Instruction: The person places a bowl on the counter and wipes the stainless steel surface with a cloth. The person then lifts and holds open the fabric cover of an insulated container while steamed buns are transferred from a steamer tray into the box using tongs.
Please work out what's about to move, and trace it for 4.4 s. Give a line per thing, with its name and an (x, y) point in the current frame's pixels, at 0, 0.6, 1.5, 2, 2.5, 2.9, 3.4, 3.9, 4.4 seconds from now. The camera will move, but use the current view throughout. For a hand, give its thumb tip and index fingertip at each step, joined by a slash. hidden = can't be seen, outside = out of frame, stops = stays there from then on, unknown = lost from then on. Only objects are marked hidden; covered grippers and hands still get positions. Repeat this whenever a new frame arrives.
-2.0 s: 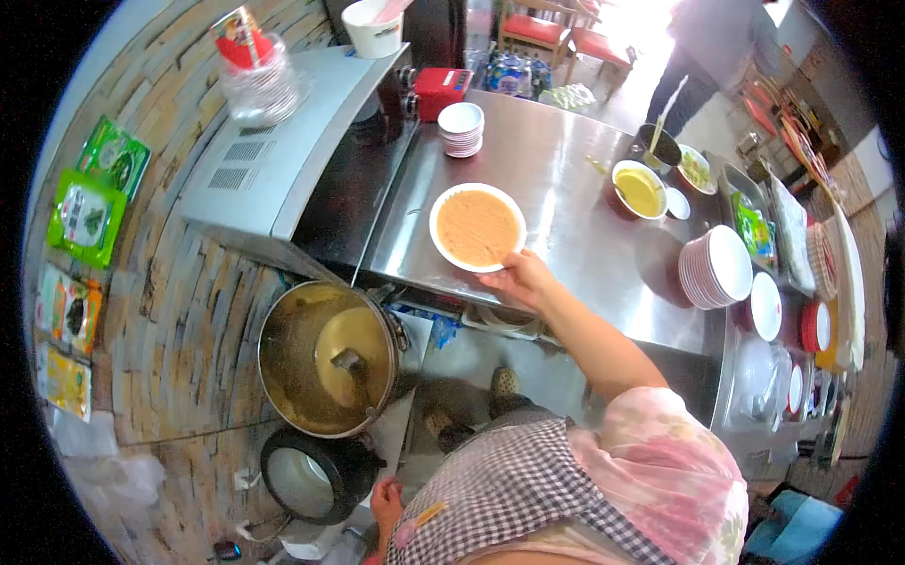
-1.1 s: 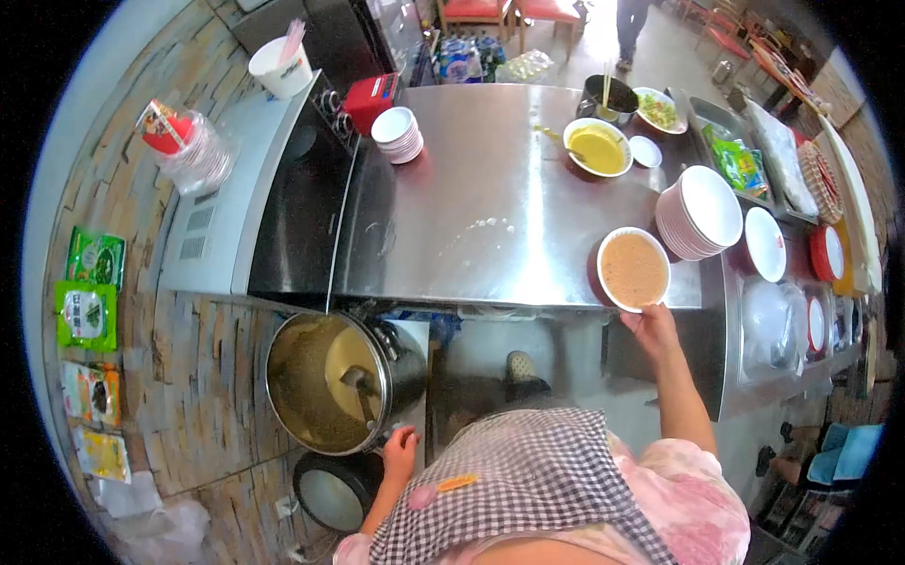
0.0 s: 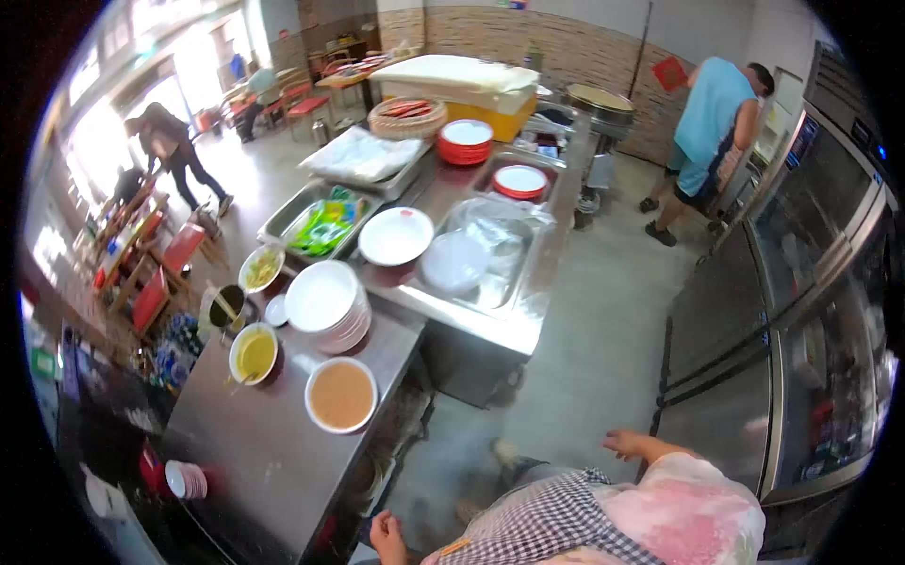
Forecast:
dark wiping cloth: (556, 116) (556, 116) (556, 116) (546, 125) (588, 78) (661, 224) (689, 363) (557, 536) outside
left hand: (395, 517)/(393, 513) (613, 295)/(609, 287) (573, 178)/(565, 177) (605, 173)/(598, 175) (647, 208)/(640, 210) (684, 222)/(690, 222) (698, 362)/(687, 382) (568, 540)/(552, 550) outside
right hand: (601, 446)/(608, 436) (684, 355)/(684, 352) (584, 115)/(578, 114) (552, 113)/(548, 111) (599, 68)/(589, 68) (663, 199)/(664, 199) (700, 331)/(698, 354) (542, 421)/(532, 430) (492, 400)/(492, 402)

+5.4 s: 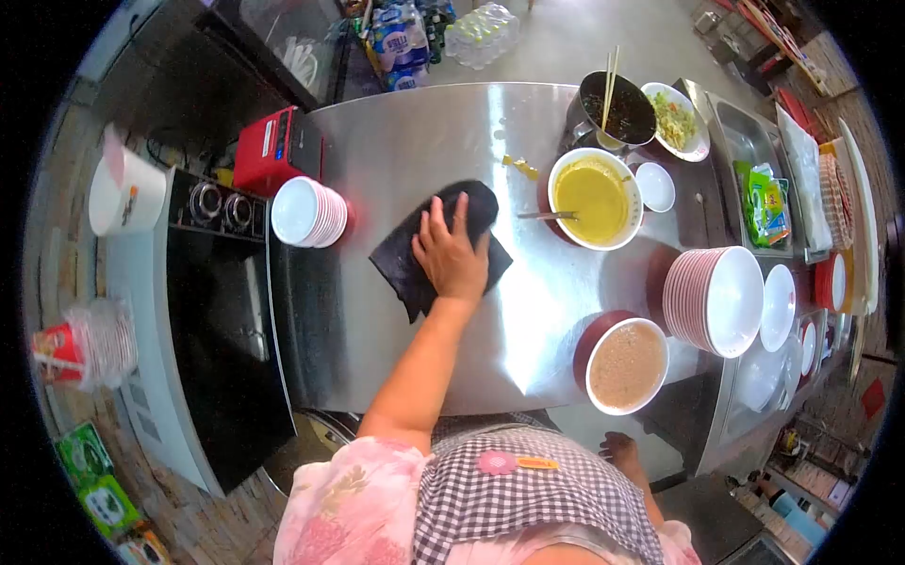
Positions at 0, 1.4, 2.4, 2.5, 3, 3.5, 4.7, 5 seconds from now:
dark wiping cloth: (440, 249) (479, 197) (473, 343) stops
stack of small red-and-white bowls: (308, 213) (308, 213) (308, 213) (308, 213) (312, 211) (380, 203) (706, 202) (705, 208)
single small white bowl: (653, 186) (653, 186) (653, 186) (653, 186) (654, 186) (437, 174) (710, 191) (709, 201)
left hand: (485, 236)/(463, 198) (518, 230)/(520, 215) (263, 260)/(263, 245) (247, 236)/(258, 232) (269, 206)/(296, 194) (328, 186)/(367, 179) (685, 165)/(689, 171) (684, 176)/(676, 174)
right hand: (609, 438)/(606, 434) (564, 486)/(565, 481) (656, 461)/(646, 460) (695, 413)/(680, 403) (661, 203)/(662, 201) (465, 173)/(470, 165) (729, 170)/(707, 178) (715, 183)/(703, 194)

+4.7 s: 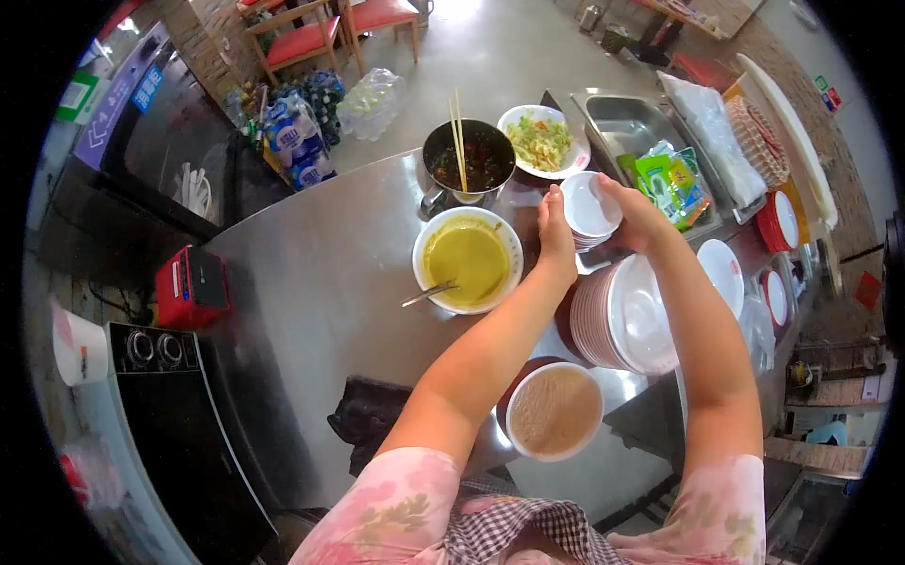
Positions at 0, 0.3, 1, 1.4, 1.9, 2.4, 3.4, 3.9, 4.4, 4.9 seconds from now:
dark wiping cloth: (371, 418) (371, 418) (391, 431) (373, 424) (481, 260) (491, 240) (376, 442) (397, 439) (579, 497) (742, 486)
bowl of yellow sauce with spoon: (467, 260) (467, 260) (464, 261) (468, 289) (570, 429) (576, 434) (482, 269) (463, 267) stops
left hand: (552, 188)/(564, 190) (560, 197)/(558, 197) (430, 447)/(403, 404) (382, 422)/(363, 410) (505, 255)/(499, 222) (541, 252)/(540, 215) (403, 446)/(402, 424) (449, 461)/(446, 440) (581, 507)/(590, 489) (752, 482)/(752, 467)
right hand: (602, 174)/(584, 191) (596, 191)/(589, 207) (496, 272)/(499, 269) (508, 322)/(499, 299) (602, 461)/(598, 432) (605, 462)/(599, 437) (505, 296)/(503, 283) (474, 453)/(460, 446) (611, 510)/(602, 505) (680, 547)/(676, 545)

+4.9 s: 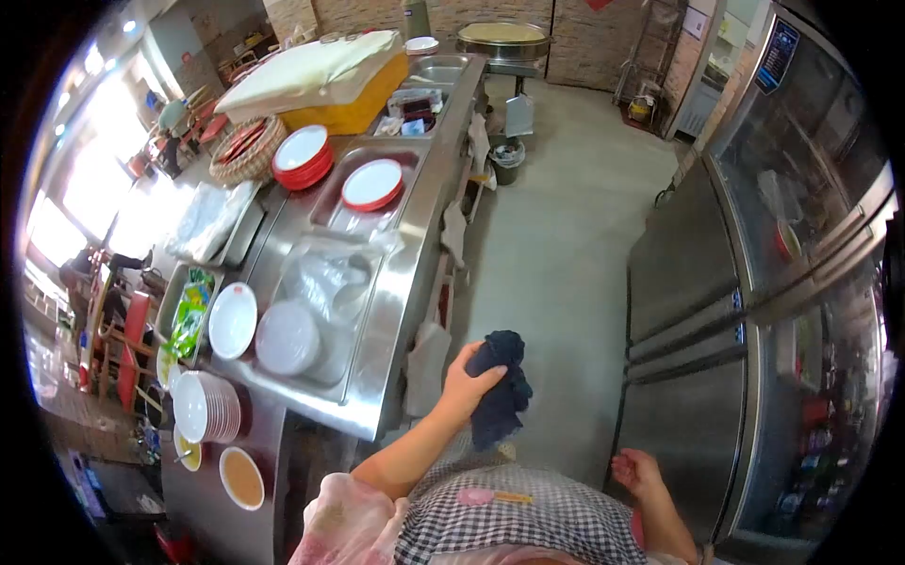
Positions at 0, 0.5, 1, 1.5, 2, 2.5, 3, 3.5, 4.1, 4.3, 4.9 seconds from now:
dark wiping cloth: (498, 387) (516, 185) (534, 98) (471, 38) hidden hidden hidden hidden hidden hidden hidden
stainless steel trolley cart: hidden hidden hidden (720, 118) (720, 118) (720, 118) (720, 118) (720, 118) (679, 95) (677, 92) (682, 98)
left hand: (505, 368)/(495, 348) (518, 166)/(511, 168) (526, 82)/(525, 88) (465, 21)/(463, 27) (476, 8)/(468, 10) (567, 4)/(563, 2) (620, 35)/(621, 33) (648, 50)/(651, 48) (679, 65)/(680, 59) (679, 62)/(680, 59) (688, 61)/(685, 60)
right hand: (629, 449)/(623, 450) (631, 287)/(627, 290) (641, 211)/(640, 218) (639, 131)/(637, 133) (628, 114)/(626, 120) (663, 106)/(662, 110) (671, 112)/(668, 116) (682, 126)/(680, 130) (723, 156)/(723, 159) (731, 161)/(732, 163) (745, 202)/(743, 199)

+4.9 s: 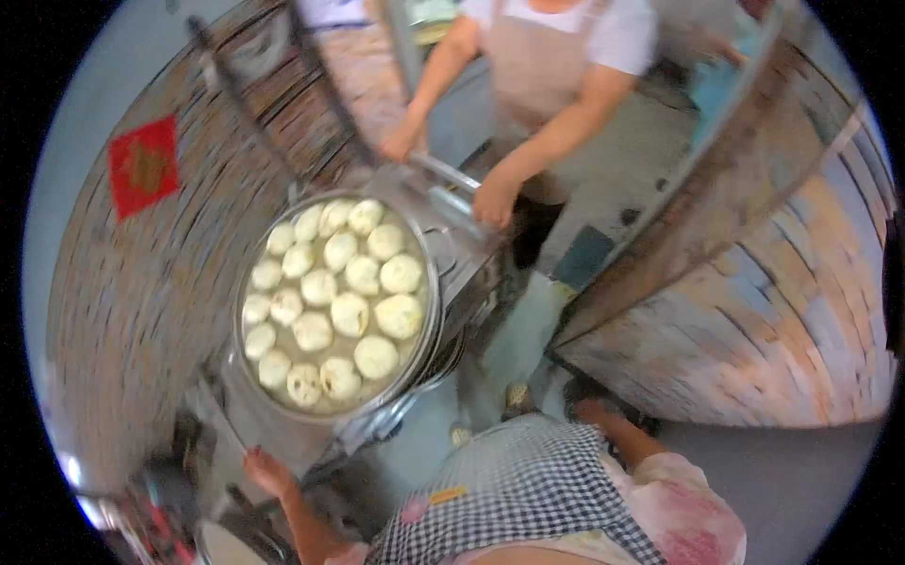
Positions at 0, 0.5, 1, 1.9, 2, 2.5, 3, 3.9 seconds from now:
beige steamer liner cloth: (226, 547) (226, 547) (226, 547) outside outside (191, 534) (129, 501) hidden
stainless steel trolley cart: (337, 410) (364, 365) stops
left hand: (261, 452)/(258, 448) (369, 489)/(373, 491) outside outside outside outside (189, 563)/(185, 550) (225, 359)/(240, 361)
right hand: (579, 415)/(573, 407) (599, 407)/(599, 401) (567, 420)/(569, 416) (515, 489)/(518, 482) (502, 499)/(503, 490) (511, 493)/(514, 489) (498, 487)/(503, 481) (458, 206)/(458, 210)

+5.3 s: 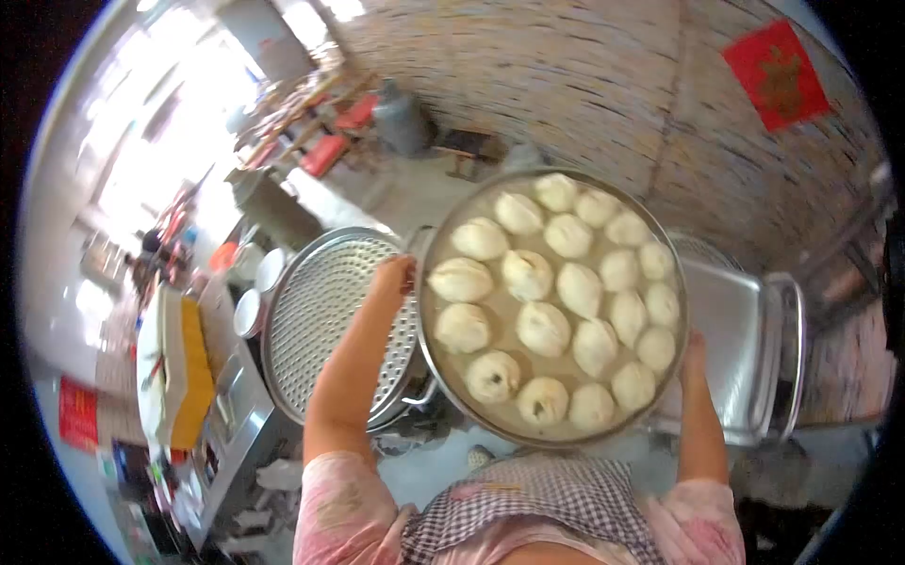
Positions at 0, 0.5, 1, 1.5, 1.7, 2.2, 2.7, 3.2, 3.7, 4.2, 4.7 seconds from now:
dark wiping cloth: hidden hidden hidden hidden hidden (225, 374) (225, 374) (225, 374) (246, 371) (232, 366) (211, 403)
stacked steamer trays of buns: (552, 307) (552, 306) (555, 305) (565, 296) (545, 291) (362, 318) (333, 334) (348, 331) (372, 322) (378, 316) (367, 320)
left hand: (411, 257)/(412, 263) (412, 256)/(415, 260) (416, 258)/(419, 260) (418, 254)/(423, 254) (391, 263)/(397, 264) (254, 304)/(257, 307) (245, 319)/(251, 320) (265, 346)/(266, 345) (275, 348)/(274, 336) (268, 360)/(261, 348) (244, 408)/(237, 396)
right hand: (695, 329)/(687, 325) (690, 325)/(681, 326) (693, 318)/(682, 313) (712, 309)/(701, 310) (726, 285)/(715, 286) (527, 288)/(529, 290) (448, 311)/(459, 304) (413, 324)/(427, 321) (456, 317)/(465, 315) (468, 312)/(475, 308) (444, 318)/(456, 314)

